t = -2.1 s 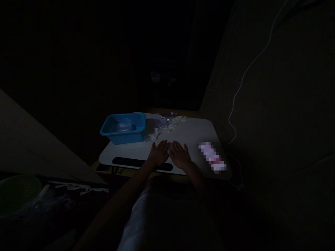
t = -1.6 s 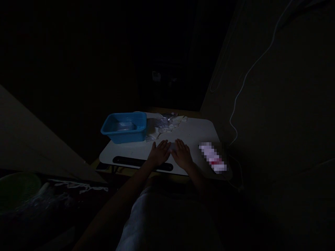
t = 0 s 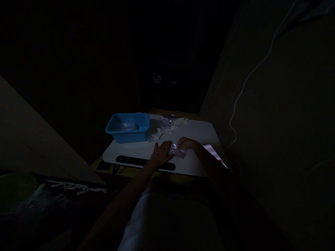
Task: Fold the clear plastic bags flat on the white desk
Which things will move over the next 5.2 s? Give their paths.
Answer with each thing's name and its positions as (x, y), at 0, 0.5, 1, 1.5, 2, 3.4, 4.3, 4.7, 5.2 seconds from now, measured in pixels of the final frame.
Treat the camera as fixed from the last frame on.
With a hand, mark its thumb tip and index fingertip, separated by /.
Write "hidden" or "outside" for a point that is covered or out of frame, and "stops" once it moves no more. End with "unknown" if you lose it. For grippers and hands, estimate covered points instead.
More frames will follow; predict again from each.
folded clear plastic bag: (177, 150) (176, 141) (176, 148) stops
left hand: (174, 154)/(172, 142) (168, 145)/(169, 140) (170, 149)/(171, 142) stops
right hand: (178, 150)/(177, 149) (180, 140)/(177, 139) (180, 153)/(178, 146) (168, 153)/(170, 145) (174, 153)/(177, 146) (178, 152)/(182, 145) (173, 153)/(174, 145) (178, 150)/(183, 145) (178, 150)/(183, 145)

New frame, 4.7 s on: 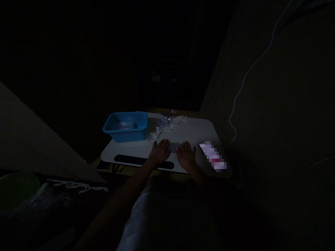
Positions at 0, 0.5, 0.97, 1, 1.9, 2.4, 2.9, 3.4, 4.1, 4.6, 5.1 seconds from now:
right hand: (176, 148)/(182, 143) (177, 149)/(181, 144) (178, 151)/(179, 146) (178, 151)/(179, 146) (178, 151)/(178, 148) (178, 152)/(178, 147) (177, 149)/(181, 143) (179, 151)/(180, 143) (173, 152)/(174, 145) unknown

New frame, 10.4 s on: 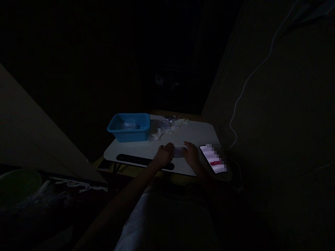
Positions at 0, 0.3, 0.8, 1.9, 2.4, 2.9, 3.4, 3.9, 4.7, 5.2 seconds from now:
folded clear plastic bag: (178, 151) (174, 150) (175, 150) (176, 151) (177, 152) (178, 151) (177, 151) (175, 150) (164, 126) (134, 117)
left hand: (173, 153)/(175, 147) (172, 155)/(174, 147) (172, 155)/(175, 148) (172, 153)/(173, 146) (172, 153)/(173, 146) (172, 153)/(174, 145) (172, 150)/(171, 143) (167, 147)/(169, 150) (147, 117)/(149, 115) (116, 117)/(119, 116)
right hand: (183, 148)/(182, 142) (171, 154)/(171, 146) (170, 155)/(171, 147) (179, 153)/(180, 146) (178, 156)/(179, 148) (179, 152)/(177, 144) (177, 150)/(178, 150) (178, 148)/(179, 150) (169, 126)/(172, 129) (139, 116)/(142, 118)

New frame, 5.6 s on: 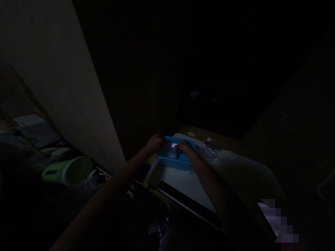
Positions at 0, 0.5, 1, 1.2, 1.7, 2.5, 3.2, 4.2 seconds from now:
left hand: (162, 145)/(165, 143) (167, 148)/(168, 148) (167, 149)/(167, 149) (167, 148)/(166, 150) (170, 144)/(169, 145) (212, 173)/(213, 166) (212, 175)/(212, 171) (212, 175)/(210, 173)
right hand: (175, 147)/(176, 148) (175, 147)/(178, 148) (173, 154)/(175, 151) (174, 156)/(175, 152) (187, 140)/(185, 139) (227, 178)/(224, 172) (216, 157)/(215, 154) (223, 162)/(219, 161)

